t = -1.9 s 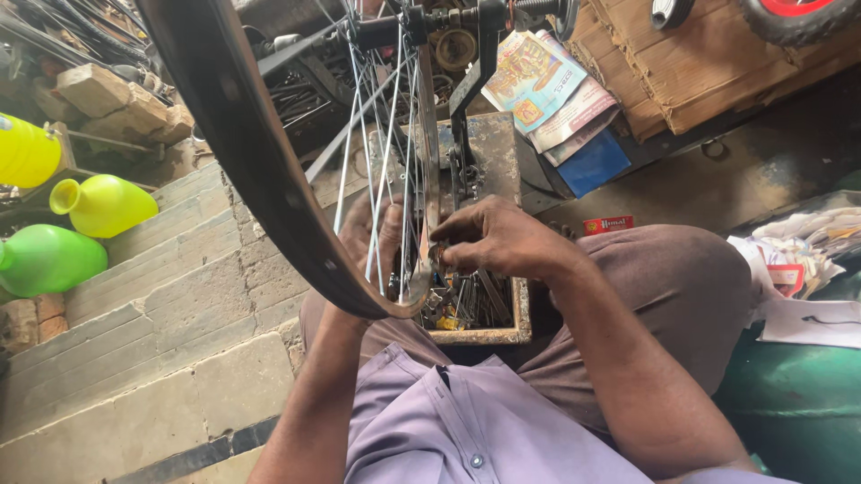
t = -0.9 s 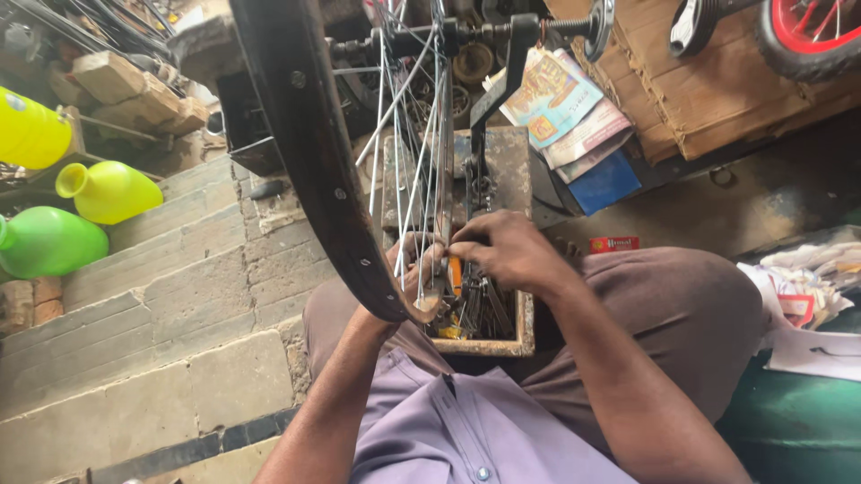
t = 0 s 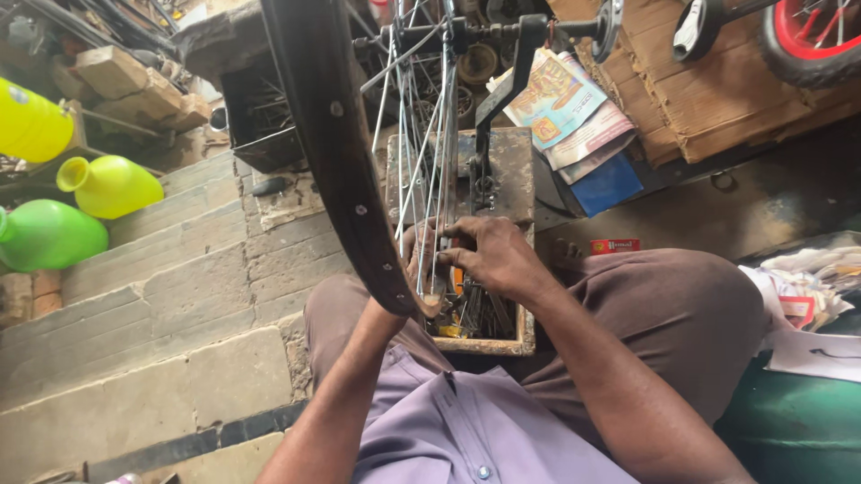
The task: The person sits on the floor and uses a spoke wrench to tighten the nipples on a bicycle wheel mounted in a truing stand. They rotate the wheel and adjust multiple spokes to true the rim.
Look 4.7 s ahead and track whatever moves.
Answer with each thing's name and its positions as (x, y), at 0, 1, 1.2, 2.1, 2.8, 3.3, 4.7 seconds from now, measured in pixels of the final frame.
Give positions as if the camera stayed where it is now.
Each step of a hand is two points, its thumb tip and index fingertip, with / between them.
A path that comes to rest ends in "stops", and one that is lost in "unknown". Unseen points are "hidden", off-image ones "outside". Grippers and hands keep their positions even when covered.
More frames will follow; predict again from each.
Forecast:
black spoked bicycle wheel: (370, 145) (347, 136) (356, 138) (350, 132) (365, 134) (356, 144) (361, 142)
small round metal spoke wrench: (444, 245) (452, 211) (447, 220) hidden (469, 230) (443, 262) (435, 283)
left hand: (446, 289)/(431, 223) (425, 234)/(434, 218) (423, 235)/(431, 217) (401, 218)/(408, 208) (434, 201)/(438, 212) (428, 207)/(432, 195) (416, 293)/(449, 266)
right hand: (448, 260)/(449, 235) (439, 225)/(445, 202) (437, 226)/(446, 208) (453, 204)/(458, 207) (475, 238)/(465, 218) (451, 265)/(433, 251) (444, 234)/(446, 210)

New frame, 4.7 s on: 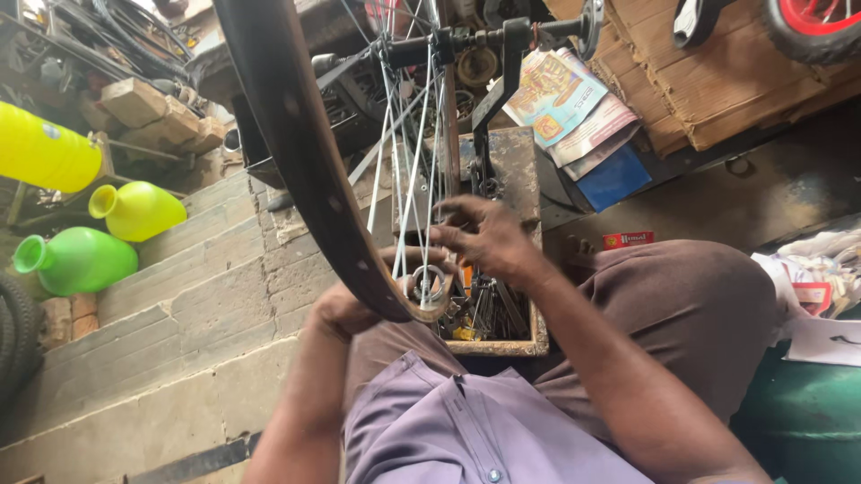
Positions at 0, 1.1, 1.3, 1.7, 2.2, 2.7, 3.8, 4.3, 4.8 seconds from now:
black spoked bicycle wheel: (350, 148) (349, 156) (354, 158) (350, 151) (346, 156) (371, 156) (388, 162) (414, 170) (412, 175)
small round metal spoke wrench: (428, 281) (439, 263) (444, 263) (453, 257) (459, 229) (438, 250) hidden hidden hidden
left hand: (409, 291)/(442, 263) (455, 277)/(442, 260) (457, 269)/(436, 256) (420, 243)/(420, 232) (438, 227)/(450, 217) (435, 248)/(435, 233) (277, 209)/(354, 198) (406, 310)/(400, 291) (436, 312)/(436, 307)
right hand: (437, 233)/(439, 209) (454, 237)/(451, 225) (463, 274)/(450, 256) (465, 254)/(447, 241) (472, 229)/(460, 211) (447, 265)/(441, 244) (490, 211)/(501, 199) (469, 240)/(497, 222) (466, 240)/(495, 222)

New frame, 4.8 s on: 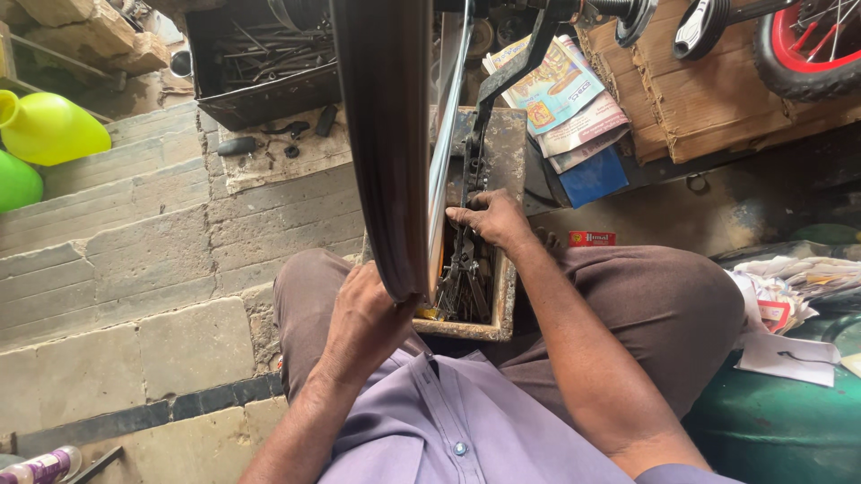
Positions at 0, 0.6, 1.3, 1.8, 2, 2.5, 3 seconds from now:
left hand: (418, 284)/(417, 279) (420, 289)/(414, 287) (418, 296)/(411, 278) (459, 285)/(382, 185) (421, 252)/(383, 164) (424, 306)/(425, 287) (426, 292)/(425, 275)
right hand: (446, 214)/(476, 200) (446, 213)/(477, 200) (448, 213)/(479, 200) (450, 212)/(480, 200) (450, 213)/(480, 200) (451, 213)/(480, 198) (467, 211)/(469, 197)

